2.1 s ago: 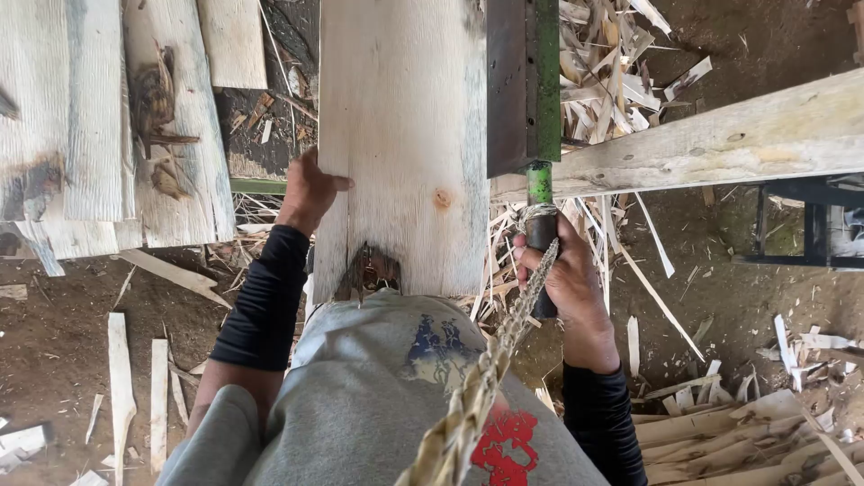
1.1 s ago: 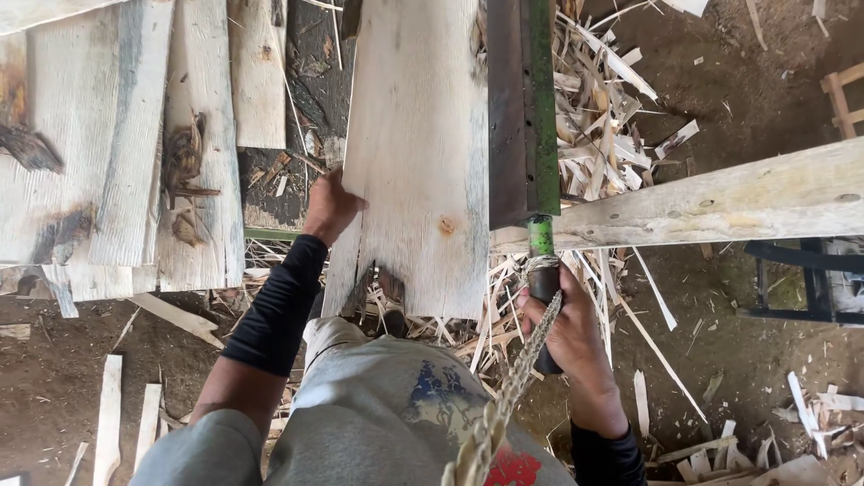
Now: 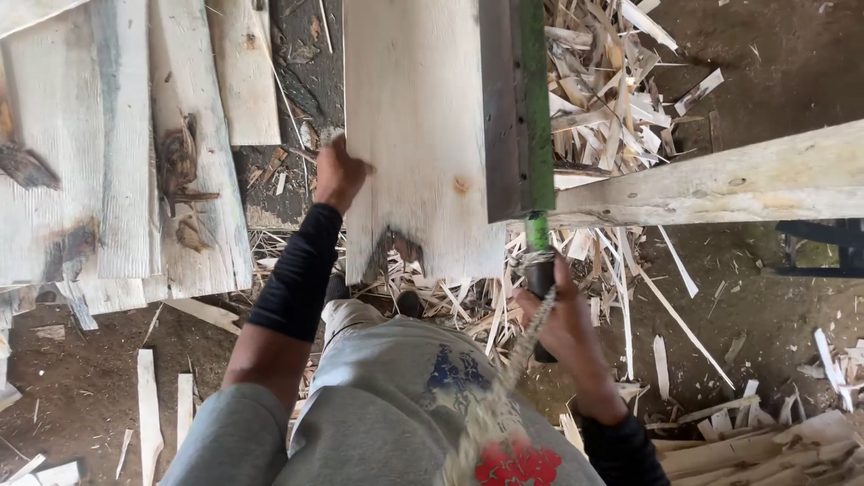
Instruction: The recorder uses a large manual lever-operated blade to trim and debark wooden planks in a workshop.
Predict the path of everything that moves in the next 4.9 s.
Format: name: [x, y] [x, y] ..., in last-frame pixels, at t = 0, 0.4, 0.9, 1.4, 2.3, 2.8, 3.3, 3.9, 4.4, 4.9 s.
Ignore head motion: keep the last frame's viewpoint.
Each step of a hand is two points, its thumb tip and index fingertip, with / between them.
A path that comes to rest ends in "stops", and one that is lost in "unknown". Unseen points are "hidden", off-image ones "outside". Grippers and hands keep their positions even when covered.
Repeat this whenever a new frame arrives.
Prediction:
green lever blade with black handle: [520, 121] [490, 134] [533, 135] [537, 118] [537, 118] [537, 118] [537, 118] [529, 41] [558, 49] [593, 60]
pale wood sheet with ragged bark edge: [414, 128] [402, 135] [405, 121] [388, 113] [385, 86] [370, 56] [403, 40] [414, 78] [424, 77] [415, 44]
grey-stained wood strip: hidden hidden [480, 162] [472, 129] [582, 152] outside [213, 54] stops
left hand: [373, 166]/[362, 142] [371, 148]/[360, 126] [367, 146]/[354, 121] [443, 184]/[415, 135] [450, 193]/[414, 141] [454, 217]/[421, 169] [367, 184]/[317, 145] [355, 216]/[335, 186] [377, 208]/[368, 180] [374, 175]/[369, 161]
right hand: [517, 294]/[539, 254] [477, 284]/[500, 257] [507, 273]/[527, 243] [514, 214]/[494, 202] [561, 258]/[542, 247] [457, 20]/[427, 24] [589, 181]/[604, 152] [513, 304]/[522, 264] [518, 303]/[525, 270] [521, 309]/[537, 268]

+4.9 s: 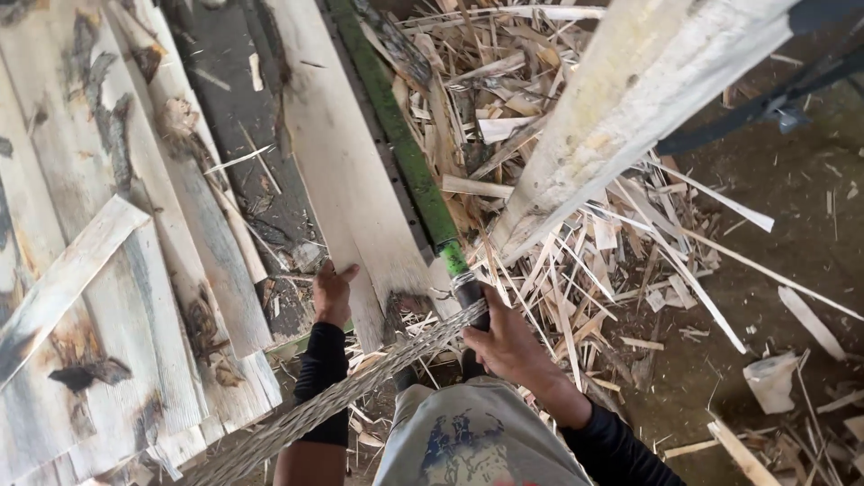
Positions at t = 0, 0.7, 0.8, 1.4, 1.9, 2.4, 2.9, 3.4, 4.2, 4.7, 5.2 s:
green lever blade with black handle: [386, 132] [404, 132] [407, 131] [399, 162] [365, 151] [383, 178] [345, 135] [345, 135] [345, 135] [372, 116] [371, 119]
pale wood sheet with ragged bark edge: [343, 165] [332, 158] [336, 156] [355, 181] [353, 175] [348, 209] [346, 214] [332, 182] [322, 170] [337, 173] [363, 175]
orange-stained wood strip: hidden hidden hidden hidden [397, 195] [397, 195] [426, 193] [454, 115] [151, 185] stops
left hand: [356, 267]/[351, 258] [355, 254]/[348, 247] [357, 254]/[350, 248] [362, 258]/[357, 249] [362, 251]/[350, 233] [352, 274]/[339, 252] [350, 277]/[340, 263] [390, 260]/[352, 239] [398, 262]/[376, 239] [382, 293]/[346, 273] [391, 322]/[368, 294]
right hand: [462, 331]/[471, 289] [461, 337]/[474, 294] [461, 332]/[477, 290] [472, 339]/[484, 301] [477, 326]/[481, 291] [482, 305]/[480, 279] [447, 278]/[449, 287] [539, 286]/[546, 282] [374, 228]/[375, 199] [488, 298]/[483, 287] [456, 328]/[470, 278]

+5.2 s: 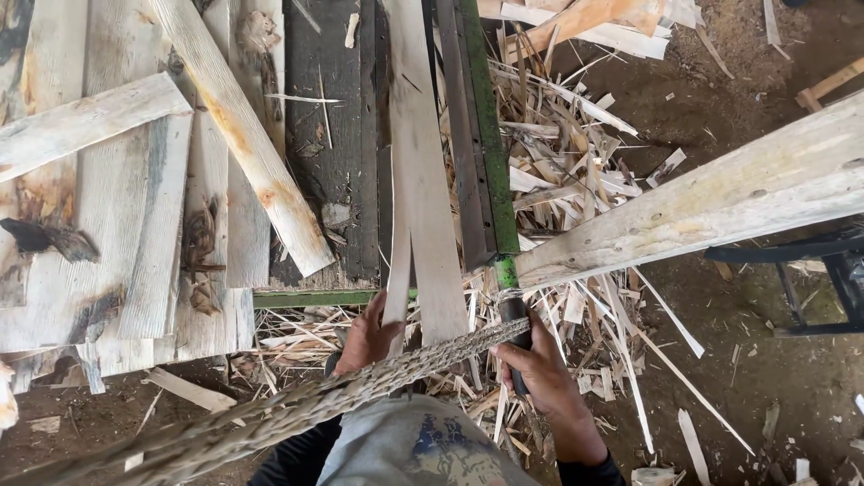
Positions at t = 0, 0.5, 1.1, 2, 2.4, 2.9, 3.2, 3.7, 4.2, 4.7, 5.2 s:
green lever blade with black handle: [479, 132] [480, 138] [485, 149] [501, 135] [489, 137] [499, 142] [500, 156] [511, 147] [499, 142] [473, 189] [482, 176]
pale wood sheet with ragged bark edge: [423, 175] [419, 190] [439, 180] [433, 161] [437, 160] [434, 164] [437, 173] [430, 164] [429, 160] [448, 187] [432, 198]
left hand: [401, 323]/[382, 288] [396, 327]/[376, 296] [403, 288]/[395, 260] [397, 279]/[384, 258] [401, 276]/[389, 258] [403, 285]/[379, 261] [403, 283]/[380, 259] [399, 281]/[373, 254] [397, 280]/[372, 252] [418, 283]/[399, 253] [421, 286]/[403, 244]
right hand: [493, 346]/[508, 304] [497, 346]/[511, 305] [484, 350]/[501, 307] [485, 350]/[506, 307] [477, 345]/[501, 307] [491, 346]/[509, 316] [491, 361]/[503, 325] [489, 350]/[520, 312] [484, 348]/[506, 311] [467, 362]/[490, 332] [492, 353]/[509, 328]

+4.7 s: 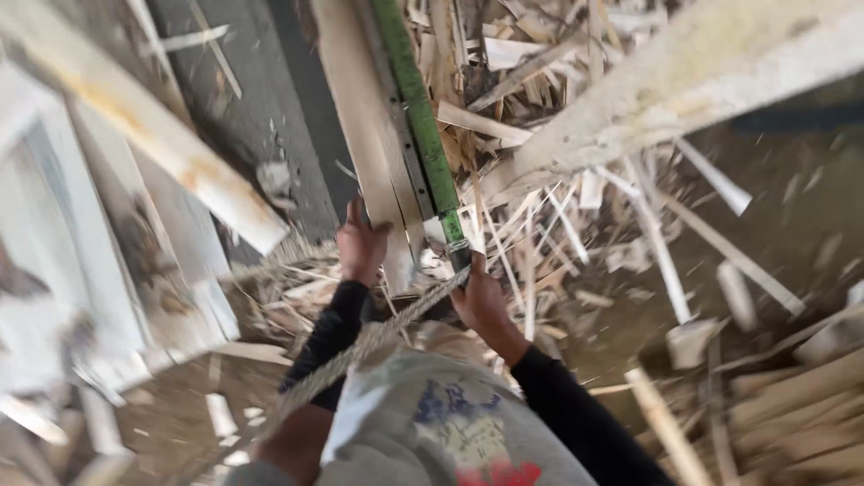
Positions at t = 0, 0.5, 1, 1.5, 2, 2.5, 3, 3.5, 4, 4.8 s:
green lever blade with black handle: [412, 108] [404, 96] [412, 98] [398, 92] [339, 26] stops
pale wood sheet with ragged bark edge: [367, 121] [346, 143] [340, 150] [311, 156] [312, 125] [221, 118] [170, 152] [130, 169] stops
long clean pale wood strip: hidden hidden hidden hidden hidden hidden hidden [485, 94] outside [113, 241]
left hand: [389, 224]/[362, 197] [396, 225]/[364, 184] [397, 227]/[369, 183] [358, 256]/[326, 215] [355, 251]/[326, 240] [282, 261]/[289, 269] [289, 264]/[274, 250] [318, 266]/[309, 249] [302, 197]/[289, 138] [148, 240]/[135, 229]
right hand: [456, 294]/[475, 259] [474, 286]/[491, 254] [462, 273]/[479, 247] [488, 274]/[491, 239] [454, 251]/[466, 244] [475, 216]/[468, 209] [474, 199]/[458, 194] [540, 185]/[558, 163] [535, 217]/[534, 184] [481, 222]/[495, 187]

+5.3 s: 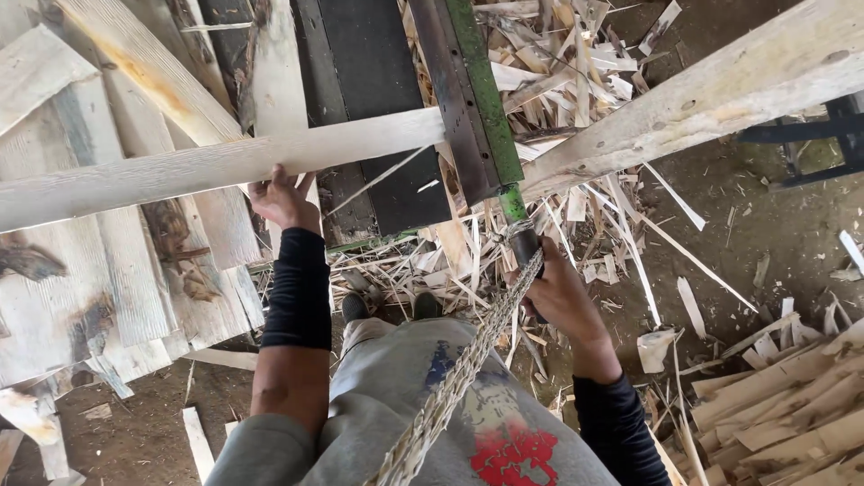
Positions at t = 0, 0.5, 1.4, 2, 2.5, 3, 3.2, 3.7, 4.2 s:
green lever blade with black handle: [470, 94] [467, 91] [474, 132] [474, 132] [474, 132] [474, 132] [474, 132] [463, 103] [453, 99]
long clean pale wood strip: [209, 166] [202, 167] [209, 192] [223, 270] [195, 192] [261, 244] [217, 269] [221, 237] [186, 239]
left hand: [275, 165]/[262, 161] [272, 165]/[257, 160] [276, 196]/[261, 184] [288, 277]/[281, 266] [253, 264]/[243, 246] [214, 293]/[215, 275] [151, 313]/[154, 296] [249, 209]/[270, 206] [212, 226]/[208, 223]
right hand: [509, 273]/[511, 251] [515, 266]/[519, 251] [506, 268]/[492, 250] [457, 276]/[450, 286] [519, 289]/[518, 279] [542, 245]/[521, 236] [552, 245]/[536, 227] [515, 293]/[520, 260] [506, 290]/[517, 258]

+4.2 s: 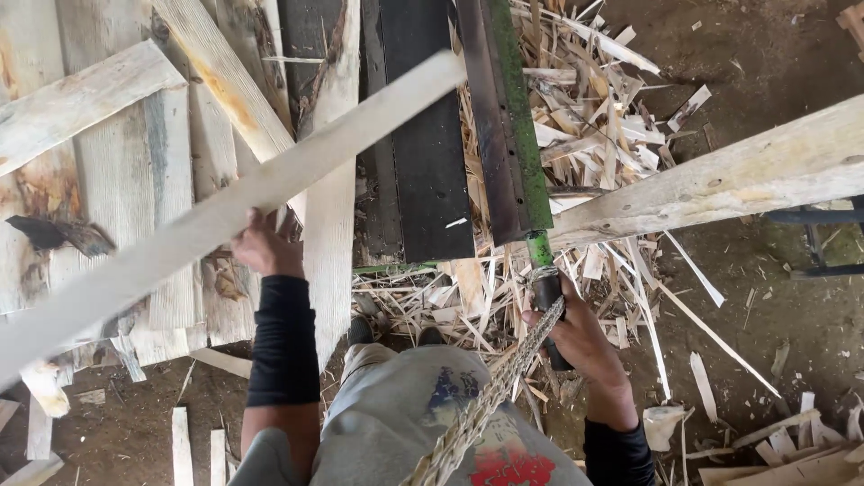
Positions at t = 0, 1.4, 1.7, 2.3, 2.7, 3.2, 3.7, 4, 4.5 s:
green lever blade with black handle: [505, 119] [501, 141] [480, 118] [383, 103] stops
orange-stained wood strip: [227, 78] [227, 78] [227, 78] [227, 78] [227, 78] [227, 78] [227, 78] [227, 78] [209, 51]
long clean pale wood strip: [223, 216] [193, 168] [131, 202] [228, 255] [157, 286] outside hidden hidden hidden
left hand: [249, 208]/[245, 205] [166, 179]/[153, 168] [159, 218]/[158, 214] [226, 266]/[225, 259] [182, 327]/[176, 317] outside [260, 343]/[270, 332] [280, 338]/[287, 329] [240, 353]/[252, 347]
right hand: [524, 310]/[538, 281] [513, 313]/[529, 296] [549, 295]/[539, 282] [477, 338]/[479, 325] [434, 311]/[429, 306] [19, 391]/outside [314, 292]/[327, 247] [317, 264]/[320, 220] [326, 206]/[334, 185]

